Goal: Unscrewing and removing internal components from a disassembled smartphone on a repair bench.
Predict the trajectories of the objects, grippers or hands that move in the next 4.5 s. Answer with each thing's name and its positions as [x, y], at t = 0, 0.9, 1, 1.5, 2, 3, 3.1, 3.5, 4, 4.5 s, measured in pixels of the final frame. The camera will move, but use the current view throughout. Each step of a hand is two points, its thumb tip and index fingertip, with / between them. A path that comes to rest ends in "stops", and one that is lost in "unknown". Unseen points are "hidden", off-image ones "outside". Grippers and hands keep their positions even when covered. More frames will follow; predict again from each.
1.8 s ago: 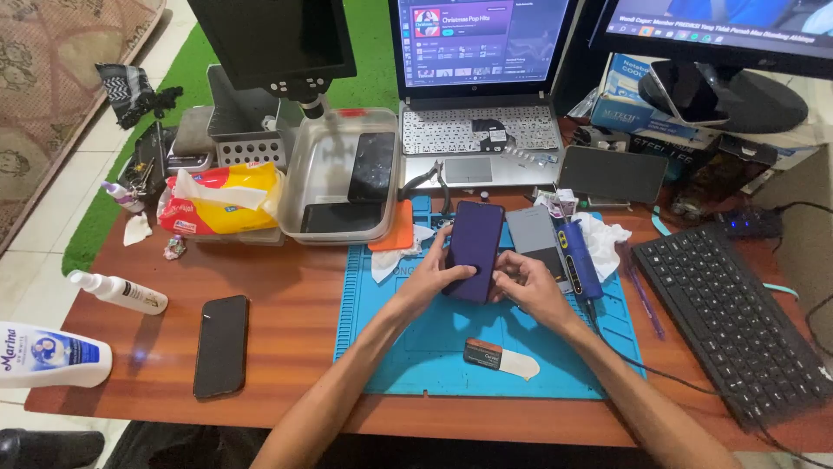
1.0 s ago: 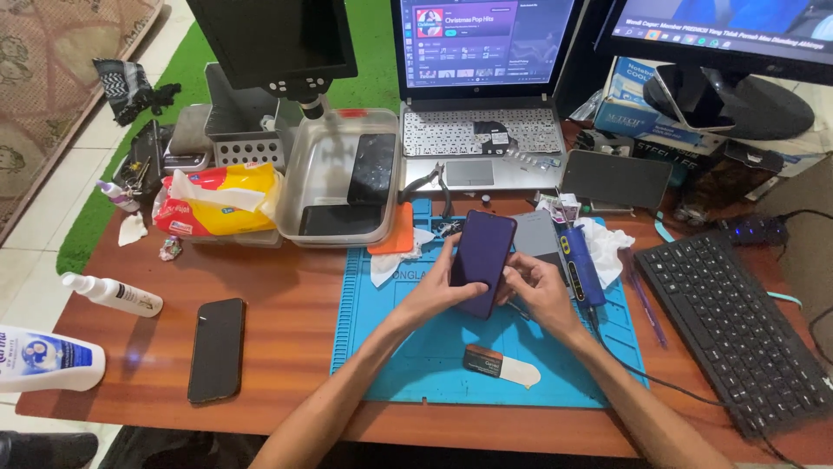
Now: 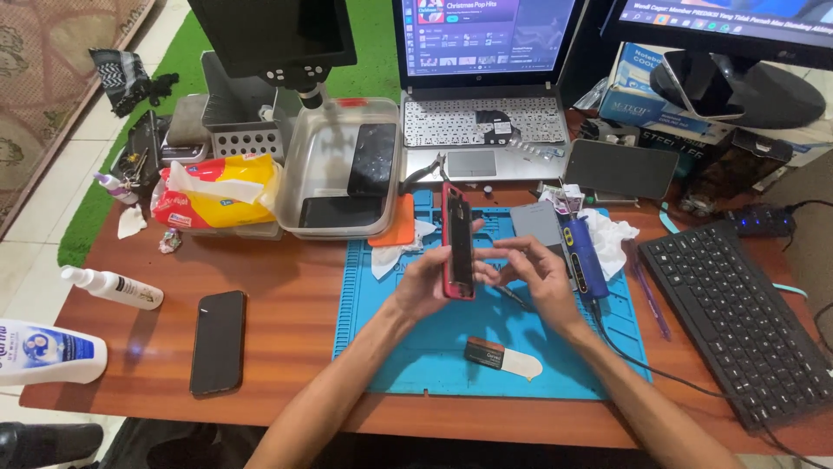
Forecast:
smartphone body with dark screen and exposed circuit board: [452, 242] [465, 242] [464, 242] [466, 243] [468, 248] [446, 270] [452, 277] [456, 288] [459, 288] [467, 270]
red phone midframe: [458, 242] [470, 241] [469, 240] [471, 240] [473, 242] [447, 269] [452, 277] [456, 288] [459, 288] [480, 269]
left hand: [447, 251]/[484, 222] [482, 271]/[444, 193] [484, 272]/[445, 194] [484, 275]/[449, 193] [485, 279]/[455, 192] [407, 286]/[487, 245] [412, 292]/[493, 269] [409, 303]/[495, 282] [414, 307]/[498, 281] [473, 289]/[492, 225]
right hand: [510, 252]/[494, 243] [475, 295]/[477, 246] [475, 295]/[476, 247] [479, 295]/[476, 245] [484, 293]/[479, 246] [545, 247]/[517, 244] [538, 251]/[511, 247] [532, 253]/[505, 250] [528, 254]/[504, 254] [530, 249]/[511, 239]

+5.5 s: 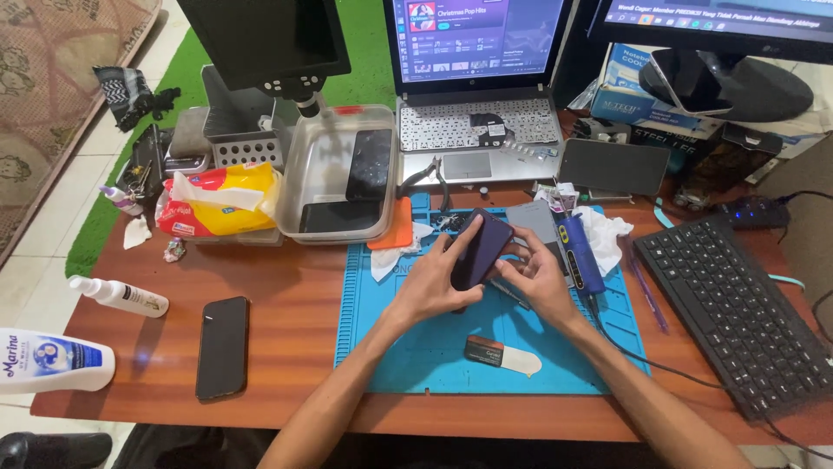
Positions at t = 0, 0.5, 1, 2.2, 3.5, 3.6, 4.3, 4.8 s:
smartphone body with dark screen and exposed circuit board: [479, 254] [481, 252] [482, 252] [481, 252] [478, 255] [474, 256] [445, 244] [457, 247]
red phone midframe: [496, 259] [498, 257] [499, 259] [498, 261] [493, 260] [486, 259] [455, 245] [467, 244]
left hand: [481, 293]/[477, 218] [482, 292]/[464, 215] [486, 293]/[466, 219] [477, 293]/[467, 218] [491, 286]/[472, 212] [486, 279]/[472, 214] [446, 248]/[461, 222] [472, 262]/[453, 207]
right hand: [498, 262]/[498, 222] [499, 265]/[502, 220] [505, 256]/[500, 224] [514, 244]/[505, 228] [485, 263]/[484, 244] [487, 264]/[485, 243] [481, 279]/[476, 257] [470, 300]/[472, 248]

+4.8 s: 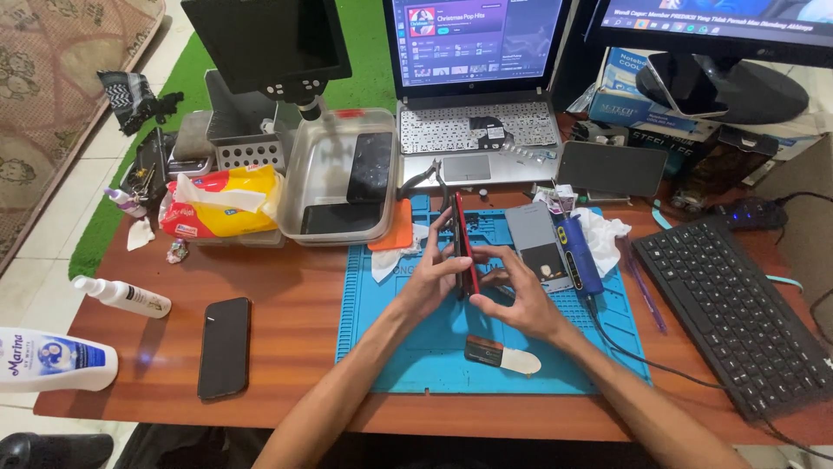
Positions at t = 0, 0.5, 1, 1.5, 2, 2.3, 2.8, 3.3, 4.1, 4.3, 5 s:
smartphone body with dark screen and exposed circuit board: [457, 248] [449, 253] [454, 256] [443, 252] [439, 248] [443, 250] [449, 255] stops
red phone midframe: [467, 245] [462, 251] [459, 253] [471, 246] [485, 237] [485, 241] [488, 245] [518, 233] [529, 234] [527, 232] [512, 236]
left hand: [472, 262]/[453, 208] [453, 276]/[451, 215] [448, 271]/[468, 222] [470, 255]/[448, 220] [463, 243]/[445, 218] [466, 253]/[449, 227] [475, 260]/[459, 229] [466, 255]/[457, 231] [465, 257]/[457, 236] [465, 258]/[458, 237] [474, 261]/[466, 236]
right hand: [470, 301]/[472, 249] [468, 306]/[474, 251] [469, 310]/[472, 267] [462, 311]/[478, 246] [493, 268]/[496, 231] [495, 267]/[491, 233] [466, 291]/[486, 235] [499, 261]/[522, 220] [516, 261]/[533, 213] [514, 258]/[533, 212] [493, 262]/[517, 215]

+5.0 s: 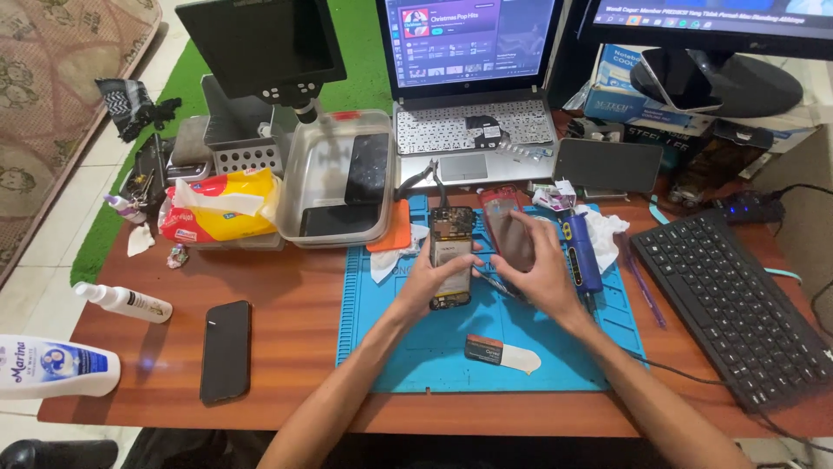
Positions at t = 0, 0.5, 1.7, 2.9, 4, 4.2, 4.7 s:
smartphone body with dark screen and exposed circuit board: [450, 257] [464, 261] [441, 252] [426, 252] [431, 253] [434, 253] [445, 265]
red phone midframe: [509, 234] [503, 245] [508, 239] [481, 266] [490, 316] [496, 323] [500, 303]
gray phone back cover: hidden hidden [462, 261] hidden [484, 352] [487, 353] [472, 334]
phone battery with white label and yellow edges: [452, 264] [463, 269] [439, 256] [423, 262] [429, 262] [431, 262] [440, 271]
left hand: [471, 260]/[463, 235] [497, 282]/[478, 222] [457, 258]/[447, 219] [441, 230]/[445, 232] [448, 248]/[447, 242] [455, 254]/[455, 239] [467, 283]/[465, 257]
right hand: [491, 260]/[513, 213] [487, 256]/[511, 213] [492, 259]/[512, 211] [479, 295]/[467, 252] [478, 290]/[472, 260] [477, 288]/[472, 267] [490, 263]/[483, 245]

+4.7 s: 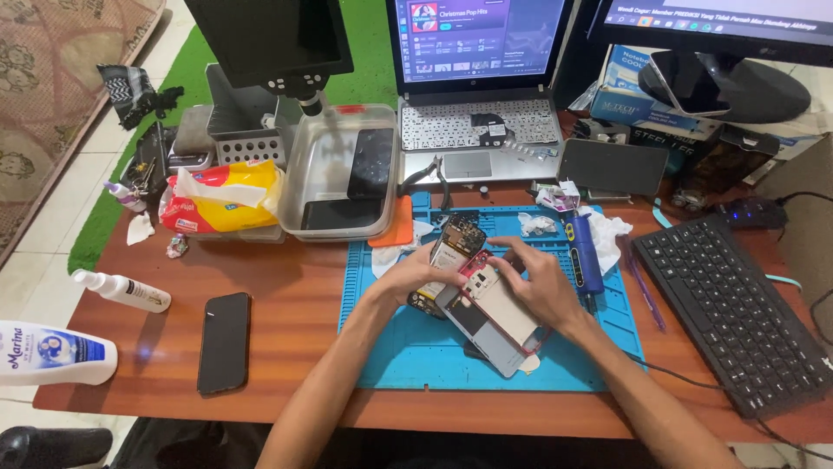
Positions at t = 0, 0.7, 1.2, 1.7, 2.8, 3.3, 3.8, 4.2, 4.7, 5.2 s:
smartphone body with dark screen and exposed circuit board: [448, 263] [431, 244] [432, 247] [434, 244] [418, 235] [420, 235] [417, 236] [413, 234] [416, 236] [422, 237]
red phone midframe: [502, 302] [485, 256] [484, 262] [483, 262] [476, 252] [475, 256] [470, 260] [485, 243] [520, 237] [518, 234]
phone battery with white label and yellow edges: [442, 268] [431, 254] [431, 257] [433, 253] [419, 244] [420, 244] [417, 244] [416, 243] [418, 245] [424, 246]
left hand: [469, 281]/[468, 255] [451, 241]/[443, 232] [455, 240]/[449, 232] [461, 250]/[448, 232] [447, 231]/[429, 218] [449, 235]/[430, 217] [447, 231]/[430, 216] [433, 220]/[427, 215] [435, 219]/[429, 216] [434, 214]/[435, 219]
right hand: [493, 262]/[486, 244] [476, 291]/[479, 235] [477, 288]/[473, 239] [478, 289]/[470, 243] [484, 280]/[485, 233] [493, 260]/[482, 239] [471, 306]/[476, 240] [482, 279]/[490, 228] [502, 260]/[533, 227] [488, 265]/[498, 231]

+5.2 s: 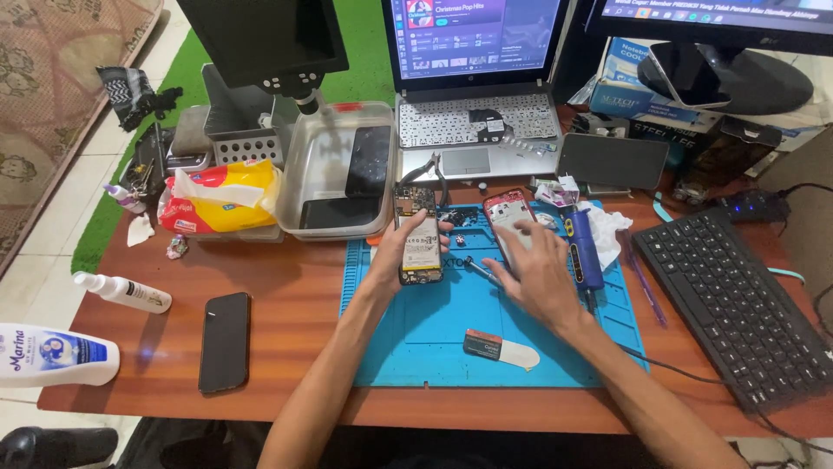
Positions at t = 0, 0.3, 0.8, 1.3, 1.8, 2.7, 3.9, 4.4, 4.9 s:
smartphone body with dark screen and exposed circuit board: [419, 234] [423, 238] [451, 266] [455, 270] [456, 270] [458, 272] [454, 272] stops
phone battery with white label and yellow edges: [420, 244] [424, 247] [449, 274] [451, 279] [452, 279] [455, 281] [452, 280] [451, 280] [464, 277]
left hand: [430, 212]/[432, 216] [418, 208]/[443, 226] [447, 227]/[480, 249] [454, 228]/[486, 273] [455, 228]/[485, 274] [463, 236]/[488, 272] [452, 225]/[487, 268] [452, 225]/[485, 264] [451, 230]/[465, 238]
right hand: [485, 261]/[496, 228] [472, 282]/[471, 257] [481, 264]/[480, 249] [483, 262]/[483, 253] [483, 264]/[482, 255] [480, 265]/[486, 263] [489, 263]/[483, 257] [491, 264]/[483, 259] [495, 256]/[491, 254]

